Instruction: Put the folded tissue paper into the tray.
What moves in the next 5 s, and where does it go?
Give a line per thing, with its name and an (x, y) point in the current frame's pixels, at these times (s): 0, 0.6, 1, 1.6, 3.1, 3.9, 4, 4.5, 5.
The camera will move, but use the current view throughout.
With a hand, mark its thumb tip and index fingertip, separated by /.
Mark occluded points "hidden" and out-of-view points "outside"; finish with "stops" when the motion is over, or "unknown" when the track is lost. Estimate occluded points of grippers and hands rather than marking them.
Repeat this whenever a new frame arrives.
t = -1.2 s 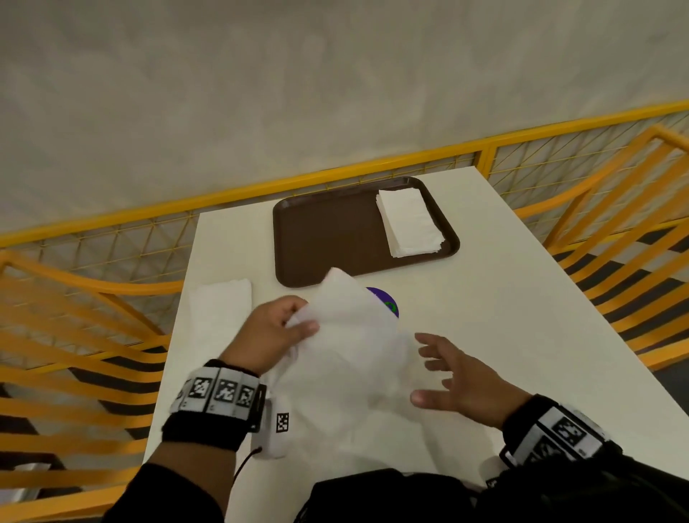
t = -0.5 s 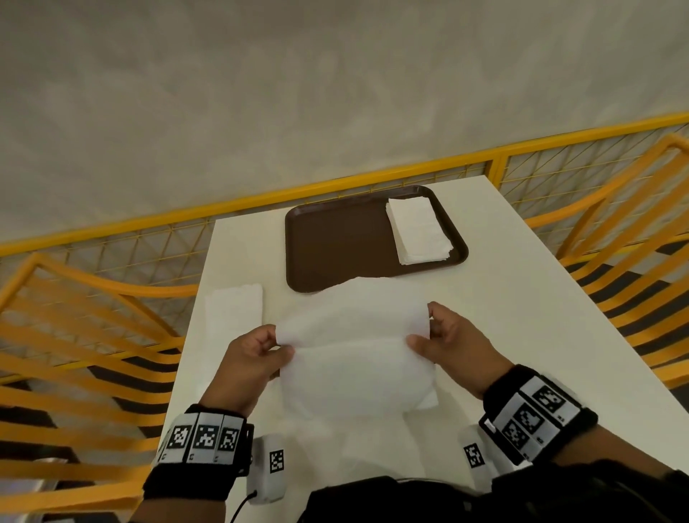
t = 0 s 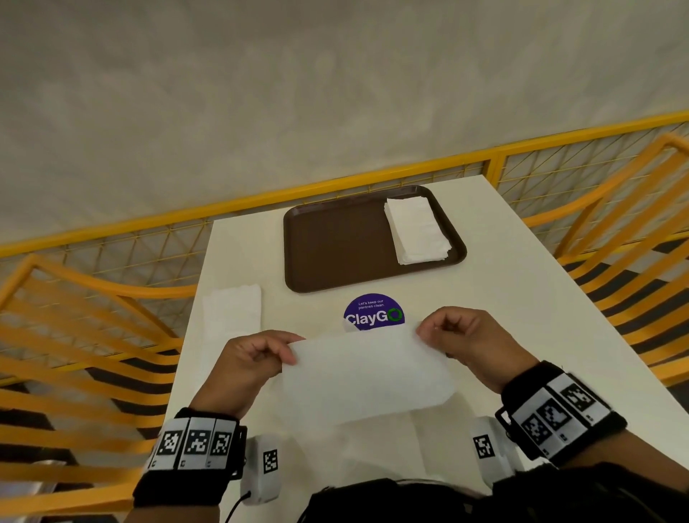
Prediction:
white tissue sheet: (366, 374) (325, 357) (235, 333) (232, 329) (232, 329) hidden hidden hidden hidden
white tissue sheet: (368, 446) (368, 446) (368, 446) (368, 446) (358, 378) (240, 329) (229, 320) hidden hidden
stack of folded white tissues: (230, 318) (230, 318) (230, 318) (230, 318) (230, 318) (230, 318) (230, 318) (230, 318) (247, 310)
left hand: (286, 365)/(293, 366) (303, 353)/(307, 358) (206, 327)/(205, 339) (293, 377)/(268, 389) (280, 386)/(294, 376) (221, 310)/(226, 321) (207, 311)/(210, 324) (248, 346)/(212, 332) (259, 314)/(242, 323)
right hand: (423, 331)/(419, 332) (370, 357)/(362, 351) (394, 364)/(382, 367) (387, 378)/(402, 352) (421, 328)/(408, 338) (365, 348)/(354, 344) (365, 345)/(360, 351) (374, 346)/(367, 357) (372, 355)/(366, 343)

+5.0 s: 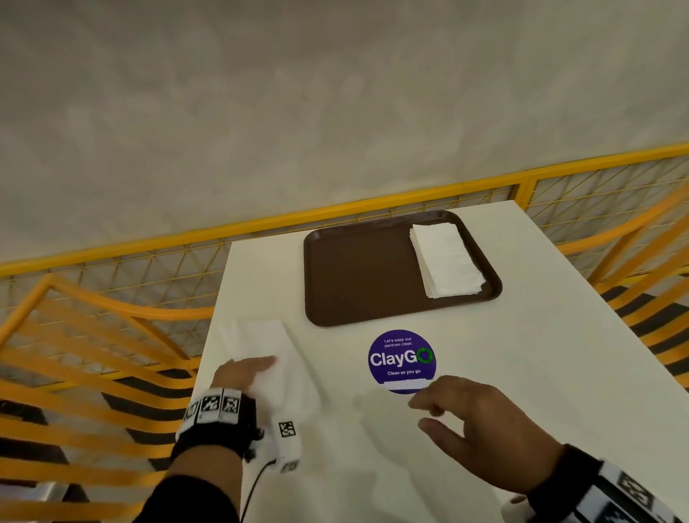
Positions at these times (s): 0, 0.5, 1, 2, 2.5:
stack of folded white tissues: (273, 369) (350, 354) (398, 420) (397, 397) (385, 420)
left hand: (279, 353)/(259, 360) (334, 361)/(327, 329) (357, 451)/(337, 403) (351, 423)/(345, 375) (356, 428)/(362, 407)
right hand: (416, 426)/(404, 405) (407, 388)/(402, 357) (433, 437)/(441, 372) (441, 401)/(439, 375) (412, 455)/(397, 382)

